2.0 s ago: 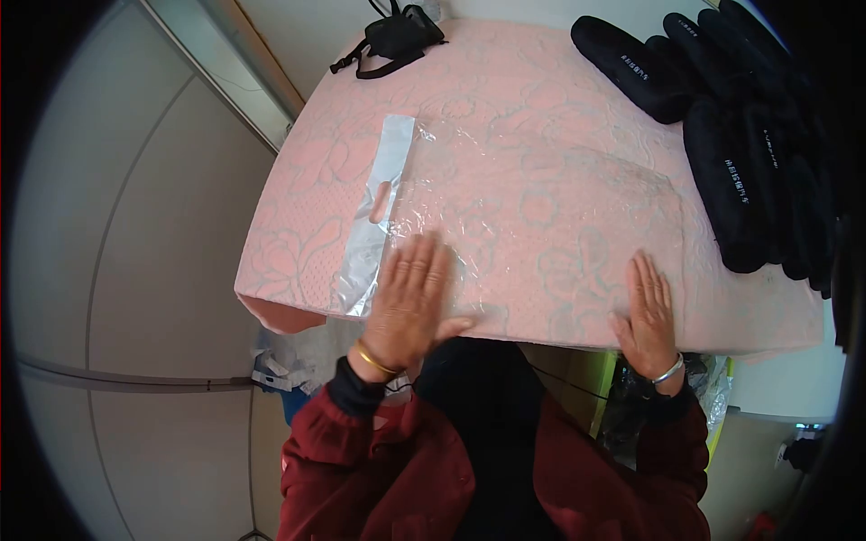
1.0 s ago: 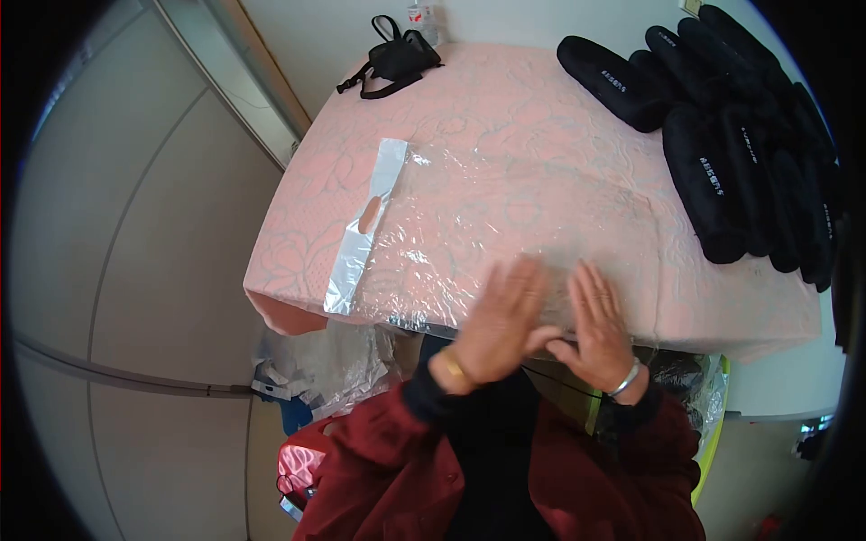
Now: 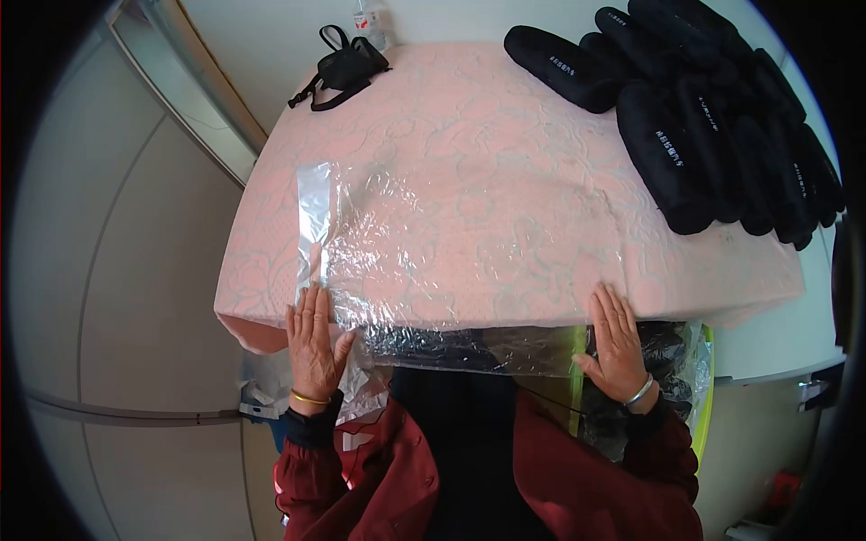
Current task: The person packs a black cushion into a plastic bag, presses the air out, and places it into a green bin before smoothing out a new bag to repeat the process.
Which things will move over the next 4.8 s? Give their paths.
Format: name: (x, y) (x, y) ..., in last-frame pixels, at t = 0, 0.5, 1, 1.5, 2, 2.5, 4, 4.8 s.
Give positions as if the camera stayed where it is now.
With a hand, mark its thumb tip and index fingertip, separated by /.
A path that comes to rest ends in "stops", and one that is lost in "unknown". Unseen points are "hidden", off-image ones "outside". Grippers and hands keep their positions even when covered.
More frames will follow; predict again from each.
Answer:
clear plastic bag with white handle strip: (465, 268) (461, 273) (467, 269) (467, 277) (462, 277) (459, 274) (450, 219) (431, 213)
left hand: (353, 331)/(321, 291) (505, 322)/(484, 260) (381, 294)/(342, 249) (379, 308)/(344, 239) (502, 287)/(483, 218) (367, 229)/(330, 193) (347, 295)/(335, 271) (414, 311)/(384, 256)

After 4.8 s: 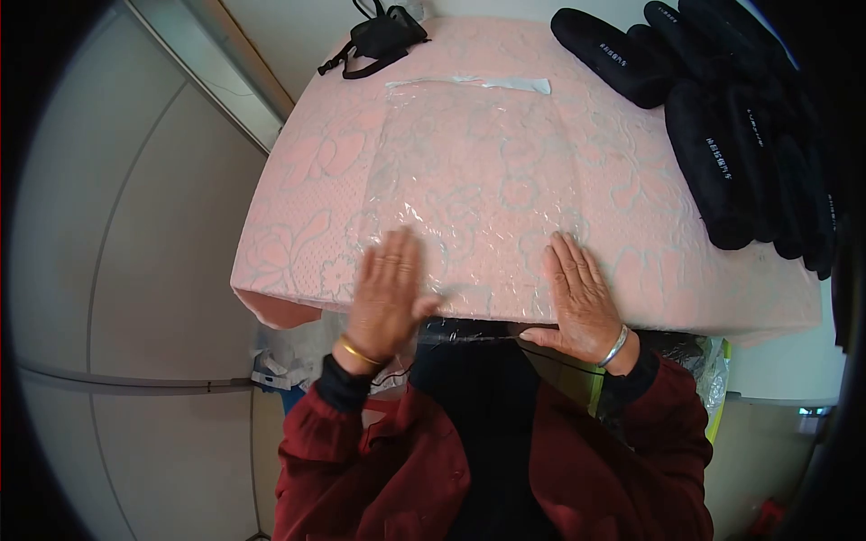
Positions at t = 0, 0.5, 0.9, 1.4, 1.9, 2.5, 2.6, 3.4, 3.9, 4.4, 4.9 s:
clear plastic bag with white handle strip: (474, 197) (469, 206) (462, 216) (465, 201) (488, 233) (486, 224) (486, 223) (495, 258) (495, 239) (493, 234) (498, 254)
left hand: (447, 301)/(419, 240) (376, 297)/(349, 253) (514, 342)/(491, 275) (399, 311)/(354, 260) (413, 375)/(386, 338) (536, 346)/(510, 261) (491, 334)/(454, 248) (434, 371)/(391, 306) (457, 314)/(442, 239) (427, 311)/(399, 242) (430, 355)/(394, 281)
right hand: (527, 333)/(552, 248) (543, 351)/(575, 268) (521, 341)/(546, 260) (542, 335)/(554, 265) (595, 370)/(598, 324) (548, 346)/(574, 270) (549, 347)/(578, 268) (578, 360)/(599, 294) (576, 325)/(586, 254) (580, 325)/(593, 252) (579, 354)/(610, 287)

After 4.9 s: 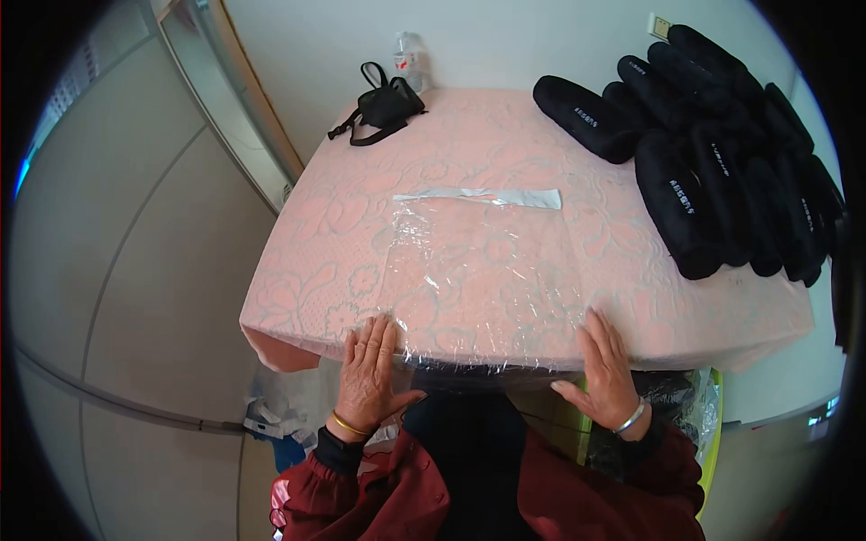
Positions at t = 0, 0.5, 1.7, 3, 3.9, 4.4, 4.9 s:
clear plastic bag with white handle strip: (480, 300) (484, 296) (485, 317) (483, 335) (487, 335) (483, 335) (487, 348)
left hand: (421, 392)/(391, 324) (484, 392)/(456, 314) (436, 393)/(404, 329) (440, 394)/(403, 325) (519, 367)/(497, 296) (423, 340)/(386, 280) (503, 366)/(482, 277)
right hand: (557, 386)/(580, 322) (507, 360)/(528, 303) (548, 383)/(578, 316) (542, 398)/(570, 327) (534, 371)/(547, 301) (541, 365)/(559, 295) (527, 354)/(537, 279)

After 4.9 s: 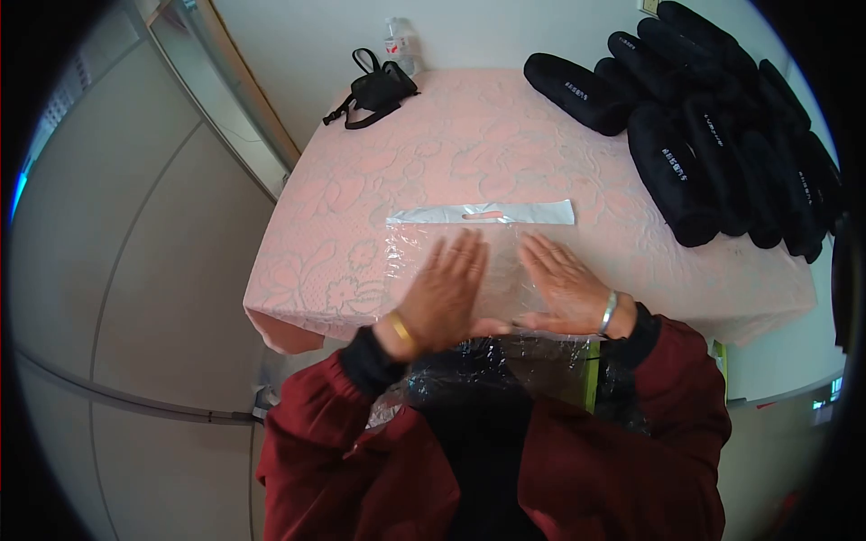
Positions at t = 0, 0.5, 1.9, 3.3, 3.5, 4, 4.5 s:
clear plastic bag with white handle strip: (484, 314) (491, 305) (459, 246) (459, 245) (458, 245) (456, 229) (453, 227)
left hand: (501, 331)/(476, 243) (442, 285)/(413, 227) (366, 261)/(373, 257) (401, 340)/(373, 302) (471, 384)/(466, 345) (492, 365)/(487, 325) (432, 314)/(425, 288)
right hand: (524, 319)/(532, 245) (529, 318)/(528, 248) (585, 294)/(596, 246) (559, 312)/(552, 277) (559, 305)/(552, 277) (519, 348)/(517, 315) (512, 347)/(508, 317)

